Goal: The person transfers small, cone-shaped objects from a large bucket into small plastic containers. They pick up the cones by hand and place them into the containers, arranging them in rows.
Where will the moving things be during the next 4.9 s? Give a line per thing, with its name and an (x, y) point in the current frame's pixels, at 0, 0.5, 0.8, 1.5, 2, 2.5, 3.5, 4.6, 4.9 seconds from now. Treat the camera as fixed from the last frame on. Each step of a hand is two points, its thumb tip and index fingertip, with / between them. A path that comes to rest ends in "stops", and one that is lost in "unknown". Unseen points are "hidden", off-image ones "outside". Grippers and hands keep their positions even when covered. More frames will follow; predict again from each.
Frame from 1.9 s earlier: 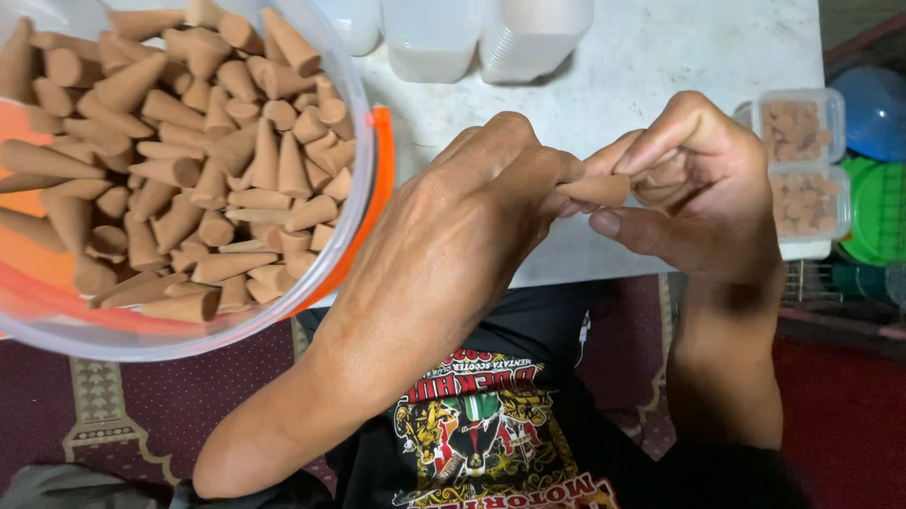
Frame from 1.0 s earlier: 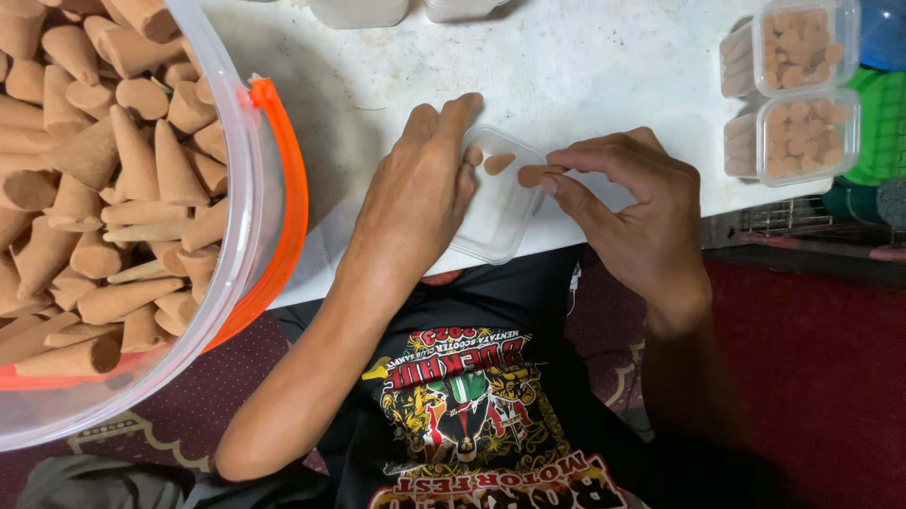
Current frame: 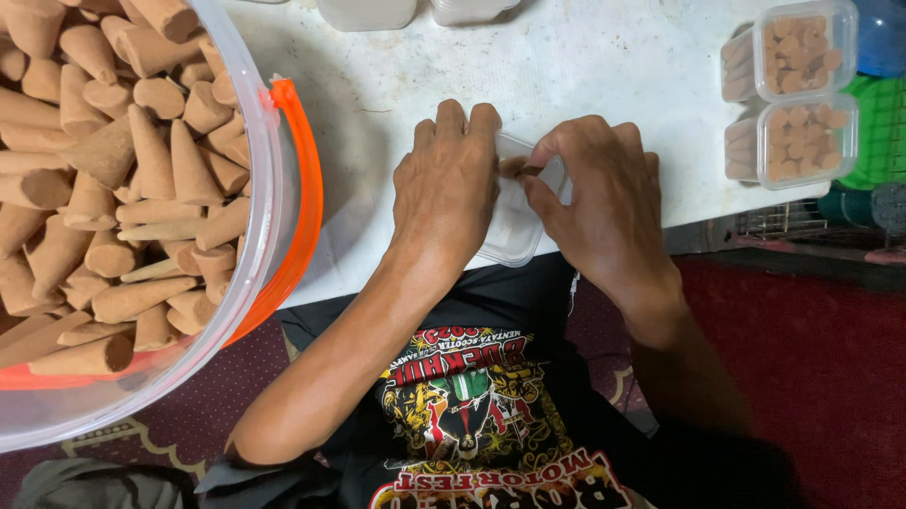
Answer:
small clear plastic container: (510, 202) (434, 238) (434, 238) (434, 238) (485, 217) (515, 204) (461, 230) (455, 222) (453, 220)
brown incense cone: (521, 170) (412, 223) (412, 223) (412, 223) hidden hidden hidden hidden hidden
brown incense cone: hidden hidden hidden outside (494, 187) (539, 181) (554, 203) (449, 239) (448, 239)
right hand: (527, 185)/(539, 168) (327, 151)/(319, 121) outside (13, 205)/outside (511, 178)/(534, 161) (548, 184)/(540, 173) (586, 183)/(595, 196) (462, 217)/(458, 213) (461, 218)/(459, 208)

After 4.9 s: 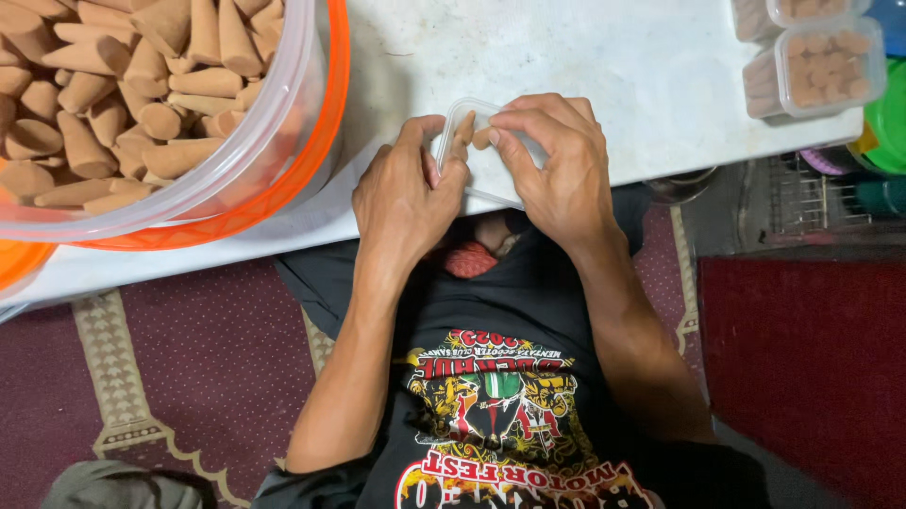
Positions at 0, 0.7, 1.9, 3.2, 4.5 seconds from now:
small clear plastic container: (483, 153) (477, 151) (493, 153) (487, 134) (488, 144)
brown incense cone: (483, 139) (473, 119) (477, 110) (475, 98) (475, 106)
left hand: (459, 147)/(443, 133) (452, 154)/(437, 125) (460, 142)/(461, 121) (439, 113)/(442, 95) (458, 103)/(449, 133)
right hand: (494, 131)/(491, 125) (488, 117)/(480, 114) (484, 140)/(472, 98) (483, 149)/(491, 145) (481, 120)/(493, 120)

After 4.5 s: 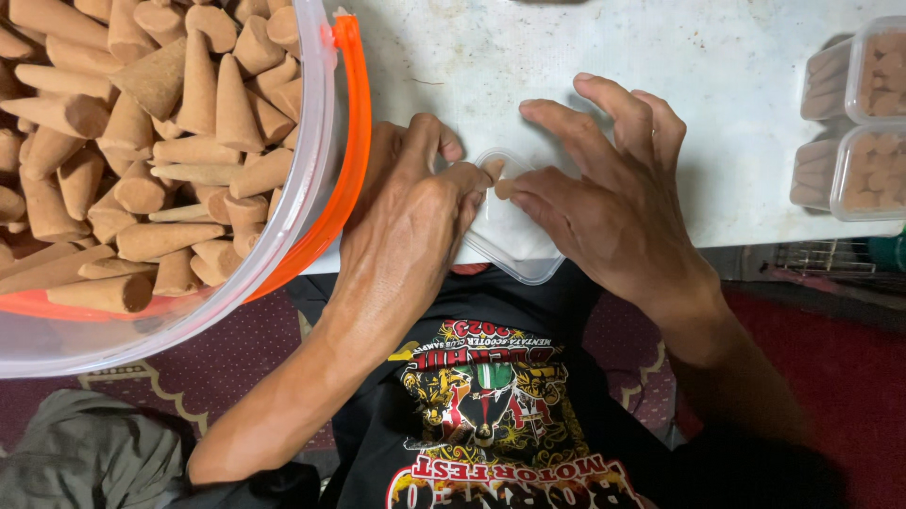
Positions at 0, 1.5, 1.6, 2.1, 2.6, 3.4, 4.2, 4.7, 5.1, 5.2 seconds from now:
small clear plastic container: (512, 219) (512, 222) (511, 221) (513, 217) (515, 215) (513, 214) (464, 260) stops
brown incense cone: (505, 188) (506, 190) (508, 190) (503, 184) (502, 184) (499, 182) (428, 241) stops
left hand: (487, 178)/(472, 206) (471, 191)/(479, 191) (470, 189)/(474, 196) (487, 184)/(468, 201) (487, 178)/(479, 188) (465, 183)/(475, 174) outside outside outside outside
right hand: (509, 186)/(522, 189) (514, 197)/(518, 175) (520, 196)/(519, 178) (515, 189)/(519, 189) (521, 187)/(512, 183) (508, 177)/(515, 180) (35, 159)/outside (95, 148)/(95, 142) (148, 120)/(128, 142) (130, 137)/(113, 148)

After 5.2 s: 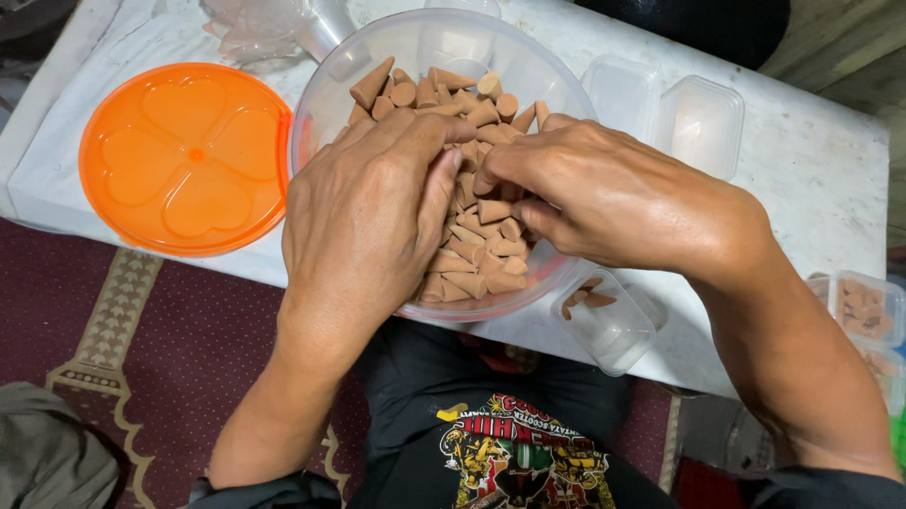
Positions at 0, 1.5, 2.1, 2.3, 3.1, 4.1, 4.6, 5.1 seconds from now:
brown incense cone: hidden (628, 315) (603, 306) stops
left hand: (451, 157)/(460, 135) (627, 287)/(647, 266) (605, 289)/(625, 269) (593, 298)/(616, 276) (589, 300)/(617, 276) (650, 343)/(680, 295) (418, 140)/(441, 107) (345, 137)/(392, 70)
right hand: (530, 204)/(524, 206) (642, 316)/(651, 309) (625, 322)/(646, 288) (615, 318)/(628, 275) (614, 313)/(624, 270) (692, 291)/(696, 267) (518, 218)/(511, 206) (433, 198)/(438, 203)

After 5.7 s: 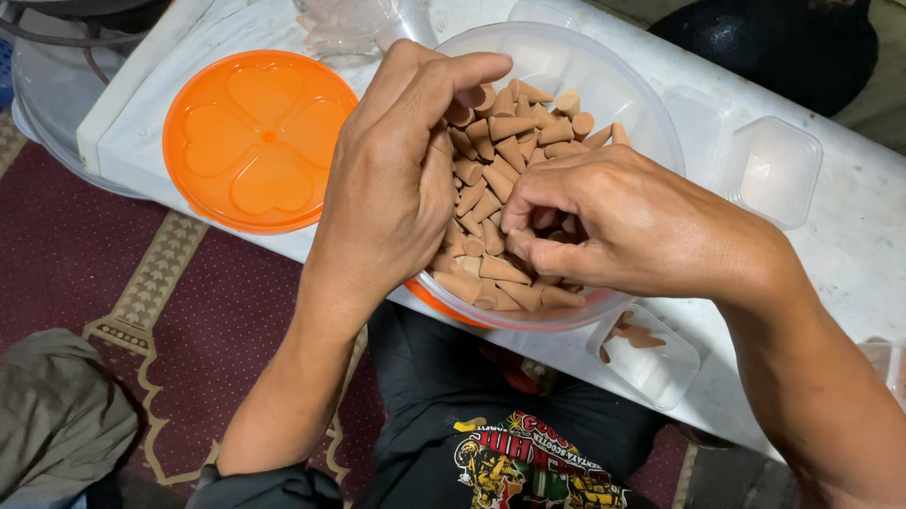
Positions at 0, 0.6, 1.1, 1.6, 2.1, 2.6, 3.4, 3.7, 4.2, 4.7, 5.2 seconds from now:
small clear plastic container: (644, 356) (644, 356) (644, 356) (644, 356) (644, 356) (623, 360) (632, 365) (632, 364) (640, 362) (651, 347) (645, 346)
brown incense cone: hidden hidden (486, 226) (619, 202) (812, 320) (701, 357) (673, 342) (667, 342) (666, 341) (658, 345) (658, 345)
left hand: (424, 122)/(499, 65) (387, 134)/(465, 92) (454, 150)/(521, 86) (577, 191)/(603, 160) (771, 336)/(858, 310) (663, 336)/(695, 320) (641, 335)/(671, 317) (642, 333)/(664, 318) (645, 346)/(674, 314) (644, 306)/(649, 286) (632, 316)/(636, 302)
right hand: (532, 245)/(536, 252) (468, 203)/(446, 199) (482, 236)/(469, 221) (637, 197)/(639, 195) (811, 317)/(815, 313) (712, 362)/(712, 355) (671, 366)/(698, 317) (673, 356)/(687, 314) (675, 352)/(686, 312) (690, 351)/(709, 323) (656, 366)/(641, 351)

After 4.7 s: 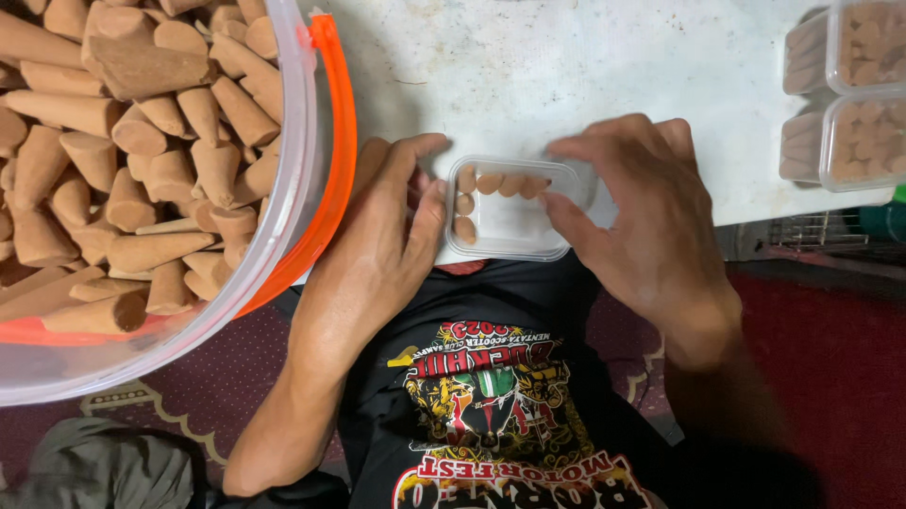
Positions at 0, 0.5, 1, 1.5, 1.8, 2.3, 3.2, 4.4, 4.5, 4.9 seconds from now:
brown incense cone: hidden hidden hidden hidden hidden hidden hidden (115, 165) (258, 164) (605, 192)
left hand: (438, 185)/(442, 146) (446, 198)/(454, 169) (460, 311)/(478, 238) unknown
right hand: (548, 198)/(554, 148) (519, 234)/(490, 228) (526, 221)/(506, 197) outside (129, 182)/(190, 181) (33, 117)/(60, 126) (109, 202)/(169, 200) (124, 127)/(145, 87) (272, 130)/(315, 83) (639, 170)/(652, 161)

